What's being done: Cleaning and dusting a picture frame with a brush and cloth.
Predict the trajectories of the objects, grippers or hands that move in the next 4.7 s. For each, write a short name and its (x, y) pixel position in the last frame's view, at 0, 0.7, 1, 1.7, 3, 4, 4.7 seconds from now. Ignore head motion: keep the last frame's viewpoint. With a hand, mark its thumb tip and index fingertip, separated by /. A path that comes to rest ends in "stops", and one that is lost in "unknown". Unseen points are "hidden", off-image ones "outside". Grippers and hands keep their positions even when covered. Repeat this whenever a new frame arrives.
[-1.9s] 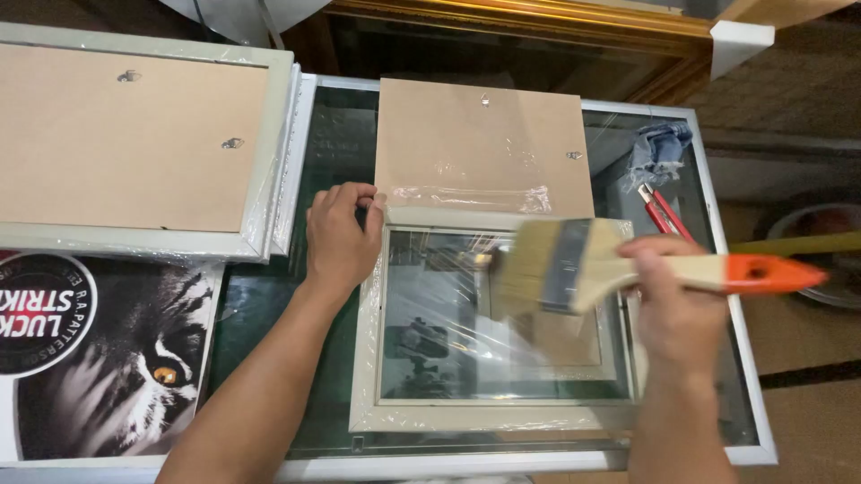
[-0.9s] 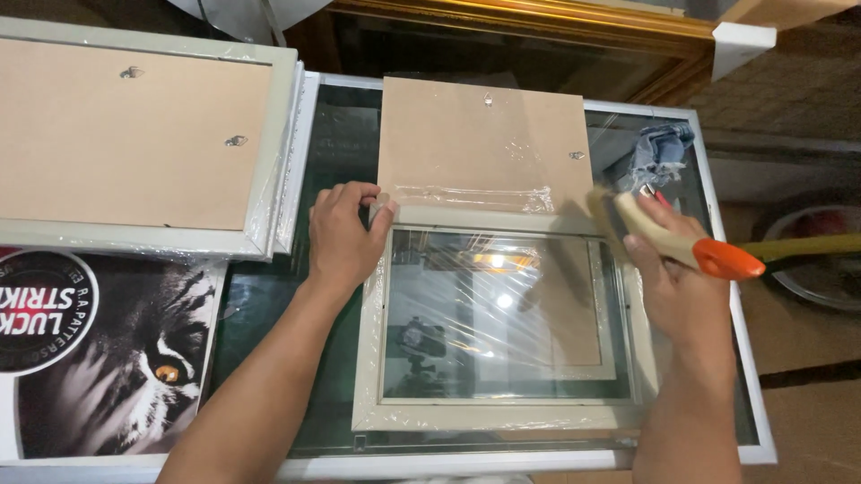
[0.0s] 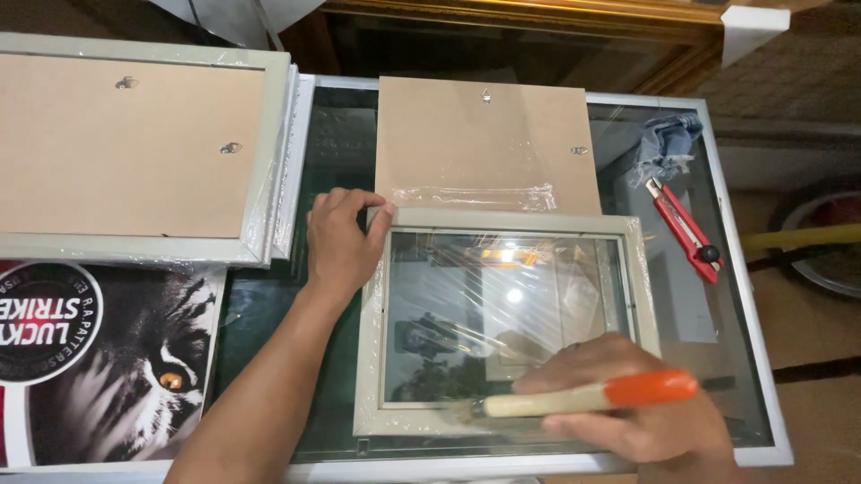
wide paintbrush with orange-tipped handle: (552, 402) (556, 331) (481, 350) (499, 422) (438, 288) (515, 260) (678, 206)
left hand: (386, 211)/(381, 206) (388, 210)/(381, 207) (388, 210)/(381, 207) (387, 212)/(380, 208) (418, 327)/(424, 304) (448, 303)/(442, 267) (391, 236)/(374, 201)
right hand: (552, 431)/(525, 410) (543, 356)/(536, 316) (479, 360)/(458, 344) (487, 458)/(460, 419) (566, 277)/(569, 242) (526, 294)/(524, 274) (645, 242)/(666, 228)

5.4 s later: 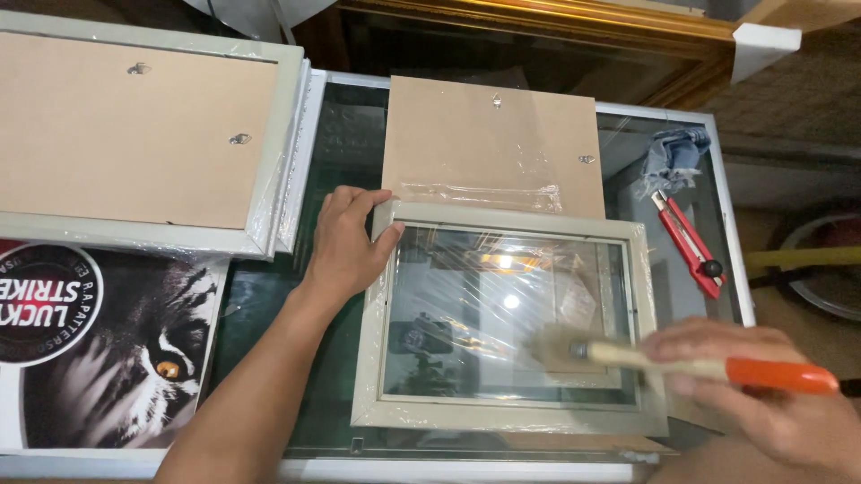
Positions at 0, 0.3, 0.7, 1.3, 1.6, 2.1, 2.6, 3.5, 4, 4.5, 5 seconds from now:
wide paintbrush with orange-tipped handle: (659, 360) (638, 260) (595, 405) (548, 391) (473, 275) (518, 412) (700, 334) (708, 298) (498, 290) (688, 258) (587, 258)
left hand: (394, 226)/(387, 195) (397, 225)/(382, 197) (395, 222)/(380, 192) (379, 212)/(383, 196) (367, 215)/(385, 194) (390, 211)/(382, 195) (391, 214)/(384, 196) (383, 211)/(384, 195) (387, 211)/(386, 194) stops
right hand: (683, 387)/(655, 373) (641, 294)/(648, 268) (610, 430)/(619, 417) (559, 412)/(547, 387) (479, 335)/(467, 292) (538, 450)/(539, 424) (706, 336)/(692, 329) (710, 276)/(704, 270) (504, 298)/(505, 277) (721, 254)/(746, 252) (605, 283)/(609, 259)

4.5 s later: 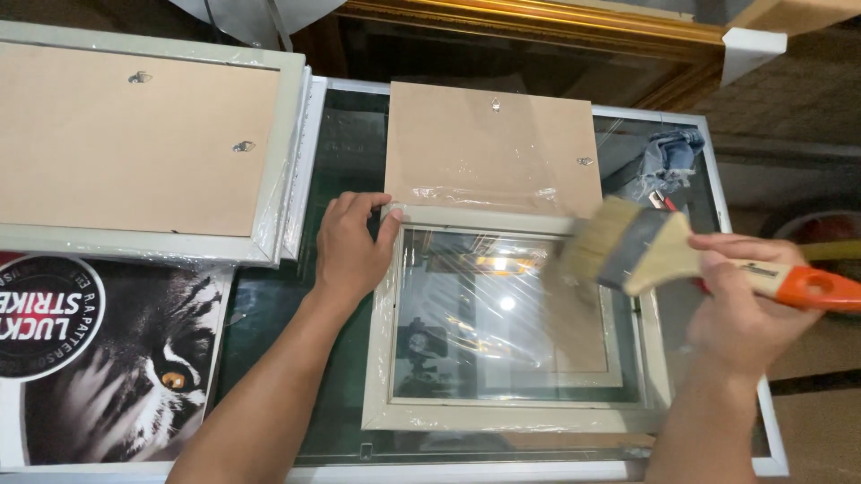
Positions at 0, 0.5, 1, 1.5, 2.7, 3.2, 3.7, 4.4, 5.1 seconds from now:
wide paintbrush with orange-tipped handle: (683, 259) (585, 261) (648, 254) (683, 298) (535, 368) (521, 306) (533, 346) (413, 207) (394, 208)
left hand: (393, 215)/(385, 203) (393, 219)/(385, 202) (393, 219)/(385, 203) (396, 221)/(387, 204) (395, 219)/(388, 203) (398, 218)/(390, 202) (453, 276)/(459, 228) (417, 237)/(401, 209) (400, 228)/(384, 203)
right hand: (715, 255)/(739, 253) (603, 284)/(607, 261) (664, 267)/(673, 255) (709, 289)/(724, 287) (524, 388)/(510, 359) (505, 319)/(501, 293) (534, 370)/(517, 350) (538, 308)/(541, 269) (544, 300)/(545, 268)

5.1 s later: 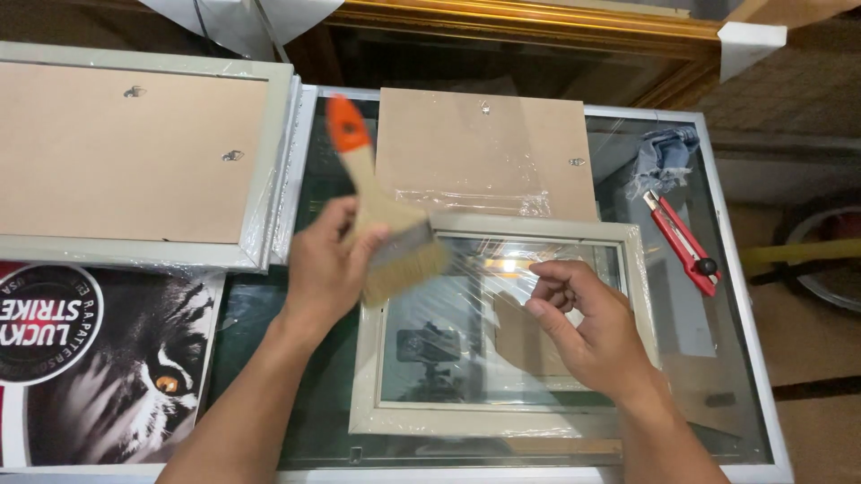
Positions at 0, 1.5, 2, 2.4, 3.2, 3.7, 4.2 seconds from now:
wide paintbrush with orange-tipped handle: (381, 212) (338, 203) (477, 335) (649, 205) (679, 227) (642, 301) (504, 405)
left hand: (387, 231)/(372, 207) (365, 217)/(343, 224) (477, 356)/(463, 345) (374, 218)/(357, 203) (380, 232)/(360, 204) (380, 231)/(359, 207) (366, 218)/(363, 209)
right hand: (530, 300)/(531, 268) (535, 299)/(533, 271) (505, 360)/(494, 337) (612, 228)/(650, 222) (659, 251)/(677, 231) (607, 327)/(614, 271) (496, 417)/(469, 394)

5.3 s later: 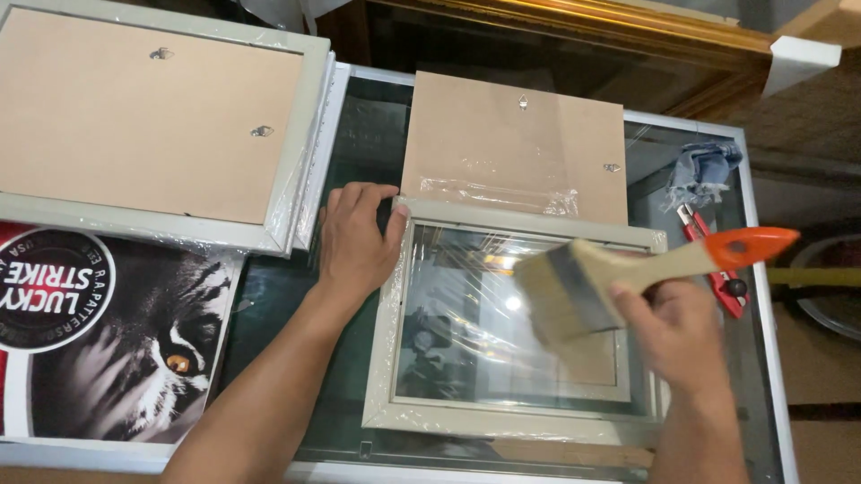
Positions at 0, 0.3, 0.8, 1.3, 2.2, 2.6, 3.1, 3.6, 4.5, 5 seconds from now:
wide paintbrush with orange-tipped handle: (626, 277) (684, 268) (617, 295) (593, 320) (435, 232) (523, 327) (544, 249) (654, 235) (624, 251) (462, 260)
left hand: (399, 210)/(393, 193) (400, 213)/(392, 195) (403, 216)/(395, 194) (431, 252)/(424, 220) (436, 262)/(432, 238) (513, 361)/(502, 344) (521, 271)/(531, 250) (628, 263)/(625, 263) (624, 266)/(631, 230) (491, 284)/(491, 236)
right hand: (621, 292)/(620, 287) (657, 273)/(675, 238) (612, 319)/(604, 286) (596, 345)/(591, 317) (634, 294)/(633, 271) (645, 221)/(631, 217) (627, 228)/(621, 241) (664, 235)/(663, 244) (713, 206)/(641, 201) (700, 199)/(639, 201)

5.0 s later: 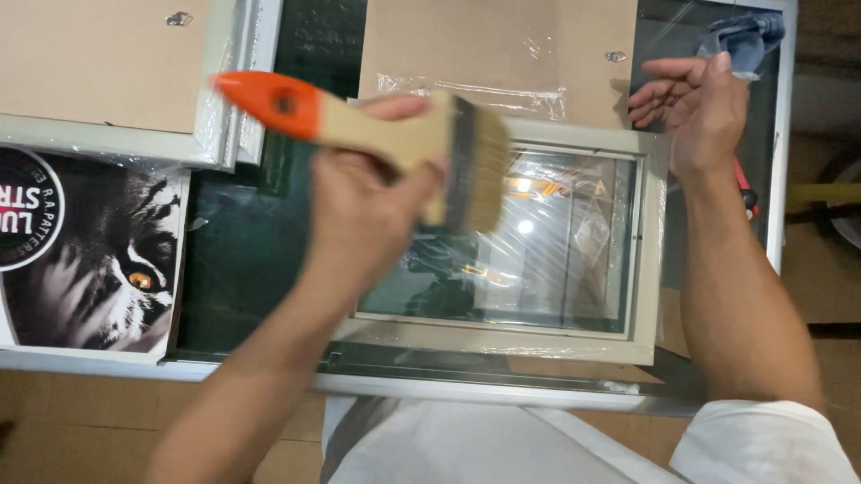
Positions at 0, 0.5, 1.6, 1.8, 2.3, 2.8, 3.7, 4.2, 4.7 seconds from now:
wide paintbrush with orange-tipped handle: (390, 141) (437, 181) (260, 283) (381, 262) (433, 265) (492, 213) (579, 87) (646, 121) (661, 197)
left hand: (430, 171)/(423, 108) (458, 205)/(462, 157) (300, 321)/(313, 255) (388, 290)/(406, 276) (440, 301)/(457, 282) (491, 256)/(518, 235) (570, 100)/(597, 82) (637, 145)/(648, 133) (674, 220)/(679, 213)
right hand: (725, 60)/(649, 69) (716, 59)/(650, 69) (709, 55)/(648, 66) (708, 56)/(647, 63) (709, 61)/(647, 70) (707, 54)/(646, 65) (709, 55)/(655, 69) (679, 64)/(649, 72) (768, 61)/(670, 49)

